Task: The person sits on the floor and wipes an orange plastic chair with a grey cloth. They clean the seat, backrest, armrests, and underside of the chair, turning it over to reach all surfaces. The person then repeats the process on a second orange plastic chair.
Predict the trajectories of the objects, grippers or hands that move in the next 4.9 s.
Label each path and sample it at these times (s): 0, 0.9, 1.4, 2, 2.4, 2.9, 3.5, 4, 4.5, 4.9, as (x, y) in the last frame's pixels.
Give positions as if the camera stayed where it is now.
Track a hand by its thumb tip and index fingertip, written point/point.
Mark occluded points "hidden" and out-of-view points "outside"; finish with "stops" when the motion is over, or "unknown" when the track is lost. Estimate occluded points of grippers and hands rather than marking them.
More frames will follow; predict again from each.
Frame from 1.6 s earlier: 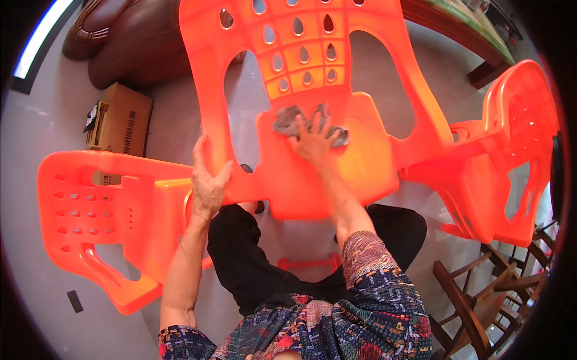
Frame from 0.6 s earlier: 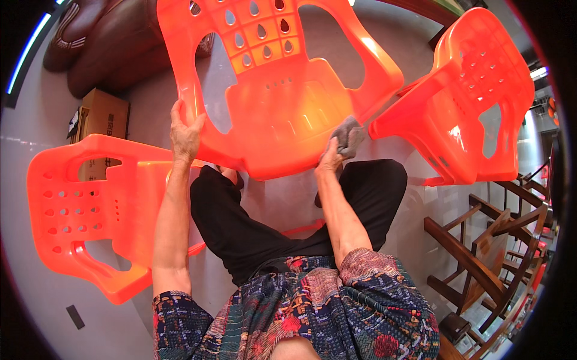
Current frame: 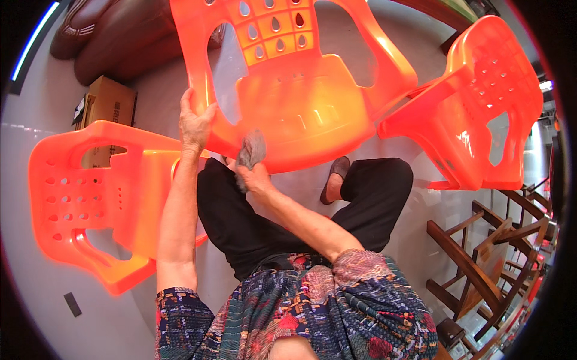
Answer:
orange plastic armchair: (285, 79) (285, 69) (280, 71) (270, 68) (276, 72) (281, 73) (267, 67) (268, 71) (282, 72) (274, 65)
grey cloth: (251, 155) (325, 76) (334, 111) (248, 91) (249, 121) (289, 152) (199, 81) (229, 80) (242, 147) (195, 105)
left hand: (218, 103)/(196, 88) (215, 109)/(196, 93) (216, 108)/(193, 92) (223, 109)/(199, 92) (219, 107)/(196, 92) (215, 99)/(194, 93) (206, 109)/(200, 99) (206, 109)/(197, 97) (201, 111)/(196, 100) (199, 115)/(197, 101)
right hand: (242, 165)/(246, 155) (331, 88)/(332, 68) (332, 126)/(336, 106) (247, 105)/(238, 92) (254, 140)/(247, 128) (296, 156)/(287, 143) (202, 91)/(193, 78) (224, 85)/(220, 79) (232, 157)/(236, 138) (200, 115)/(189, 95)

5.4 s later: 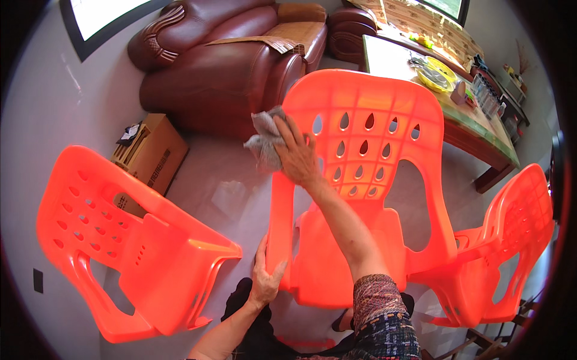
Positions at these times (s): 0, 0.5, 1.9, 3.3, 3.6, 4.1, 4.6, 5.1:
orange plastic armchair: (354, 207) (355, 205) (354, 196) (356, 222) (361, 221) (367, 212) stops
grey cloth: (268, 138) (441, 104) (349, 131) (260, 236) (286, 262) (335, 253) (402, 87) (425, 173)
left hand: (286, 262)/(268, 236) (283, 267)/(266, 238) (286, 269)/(266, 240) (260, 257)/(239, 237) (260, 239)/(255, 220) (300, 252)/(273, 220) (291, 260)/(278, 229) (285, 251)/(275, 223)
right hand: (283, 150)/(278, 144) (434, 112)/(442, 103) (341, 132)/(352, 118) (261, 255)/(259, 243) (279, 271)/(290, 256) (336, 246)/(329, 231) (405, 99)/(406, 78) (422, 190)/(420, 169)

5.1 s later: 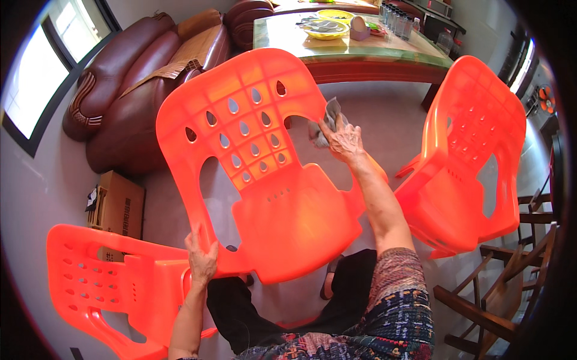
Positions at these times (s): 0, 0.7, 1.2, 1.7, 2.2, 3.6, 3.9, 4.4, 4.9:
orange plastic armchair: (273, 183) (272, 186) (271, 190) (277, 191) (275, 191) (268, 194) stops
grey cloth: (328, 123) (352, 150) (343, 152) (353, 207) (356, 216) (348, 237) (352, 232) (328, 252) (357, 248)
left hand: (215, 244)/(198, 224) (215, 244)/(198, 224) (212, 244)/(196, 223) (207, 239)/(195, 220) (203, 240)/(191, 221) (190, 245)/(178, 223) (191, 238)/(180, 218) (194, 236)/(182, 217) (192, 262)/(189, 246)
right hand: (333, 139)/(322, 121) (343, 168)/(334, 147) (342, 162)/(348, 136) (350, 208)/(364, 200) (352, 217)/(350, 216) (346, 234)/(340, 235) (355, 232)/(347, 234) (329, 255)/(334, 253) (362, 238)/(353, 235)

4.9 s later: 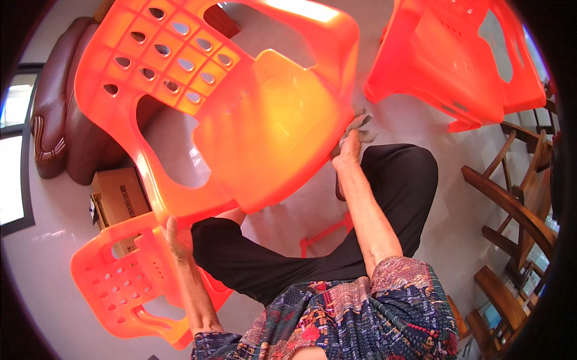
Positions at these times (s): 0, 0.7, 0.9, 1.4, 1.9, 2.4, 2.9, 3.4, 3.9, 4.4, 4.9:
orange plastic armchair: (221, 103) (218, 77) (211, 73) (198, 68) (205, 63) (205, 60) (216, 54) (209, 76) (221, 81) (236, 66) (230, 57)
grey cloth: (355, 131) (288, 110) (254, 141) (217, 122) (267, 165) (242, 146) (252, 108) (301, 37) (229, 145) (221, 142) outside
left hand: (170, 218)/(164, 202) (143, 121)/(142, 118) (141, 102)/(140, 104) (142, 62)/(141, 66) (147, 58)/(146, 61) (144, 61)/(140, 65) (145, 66)/(145, 71) (163, 123)/(159, 120) (211, 157)/(191, 145) (222, 168)/(218, 160) (181, 133)/(183, 127)
right hand: (356, 118)/(345, 117) (272, 131)/(285, 102) (254, 158)/(242, 137) (221, 149)/(210, 134) (269, 179)/(261, 173) (246, 161)/(237, 158) (257, 138)/(247, 127) (295, 52)/(301, 40) (224, 145)/(222, 138) (224, 149)/(221, 138) outside

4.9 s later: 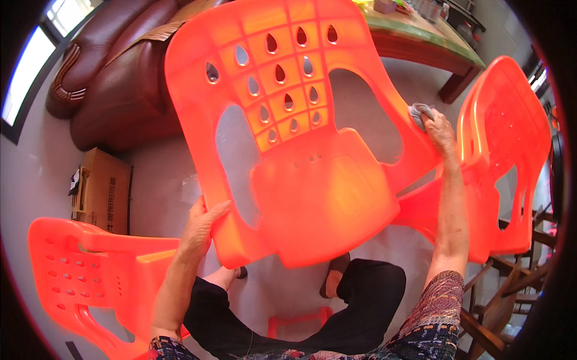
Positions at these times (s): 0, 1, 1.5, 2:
orange plastic armchair: (305, 153) (269, 160) (237, 258) (234, 274)
grey cloth: (420, 114) (375, 218) (337, 250) (235, 272)
left hand: (226, 201)/(225, 191) (159, 192)/(157, 177) (161, 313)/(171, 294) (195, 340)/(198, 317)
right hand: (425, 113)/(427, 113) (358, 219)/(365, 218) (337, 252)/(336, 245) (242, 285)/(235, 268)

